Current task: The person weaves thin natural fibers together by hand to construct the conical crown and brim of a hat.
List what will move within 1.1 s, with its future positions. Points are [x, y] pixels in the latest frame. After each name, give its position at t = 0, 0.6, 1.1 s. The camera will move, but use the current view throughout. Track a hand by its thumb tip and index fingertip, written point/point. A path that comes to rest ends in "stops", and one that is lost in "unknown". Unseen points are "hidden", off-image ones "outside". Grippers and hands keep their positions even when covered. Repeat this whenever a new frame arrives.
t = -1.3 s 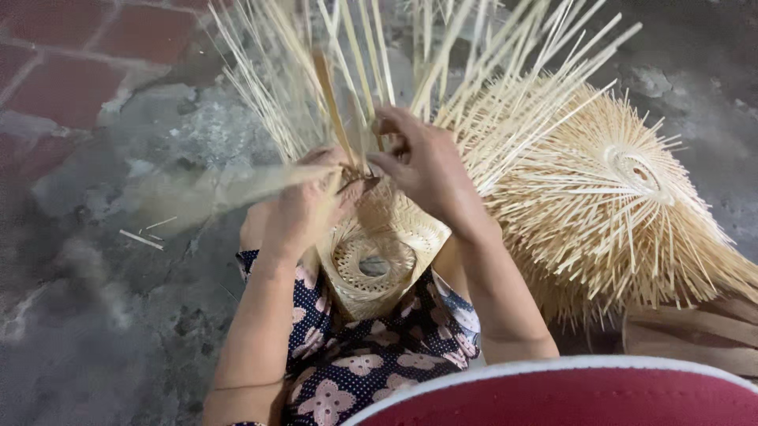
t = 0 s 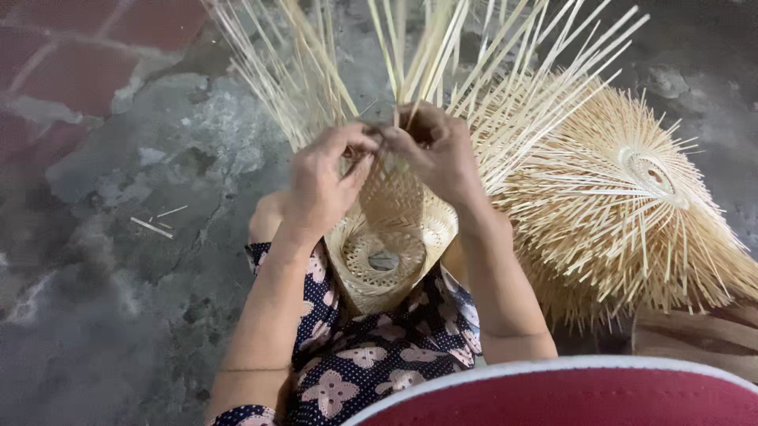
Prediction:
left hand: [381, 158]/[374, 146] [390, 143]/[392, 148] [387, 143]/[392, 107]
right hand: [394, 134]/[390, 128] [401, 133]/[397, 122] [407, 144]/[408, 132]

